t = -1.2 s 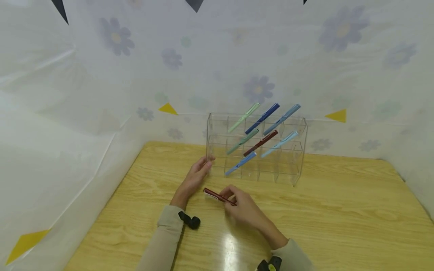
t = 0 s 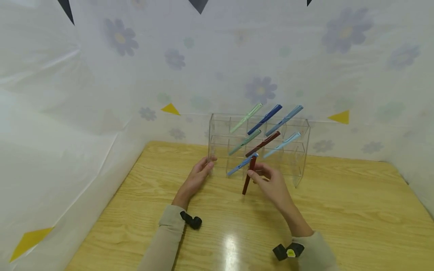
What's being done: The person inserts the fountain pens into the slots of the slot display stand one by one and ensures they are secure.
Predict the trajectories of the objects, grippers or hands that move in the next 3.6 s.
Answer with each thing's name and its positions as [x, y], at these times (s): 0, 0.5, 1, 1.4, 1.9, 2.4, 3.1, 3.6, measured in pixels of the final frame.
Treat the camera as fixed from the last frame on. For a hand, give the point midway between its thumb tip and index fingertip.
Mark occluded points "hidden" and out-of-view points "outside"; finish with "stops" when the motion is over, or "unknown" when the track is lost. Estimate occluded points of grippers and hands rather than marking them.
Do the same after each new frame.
dark red fountain pen: [249, 175] [262, 162] [270, 156] [268, 157] [259, 162] [259, 165] stops
right hand: [250, 170] [270, 149] [282, 146] [279, 148] [270, 154] [271, 156] [275, 159] [279, 158]

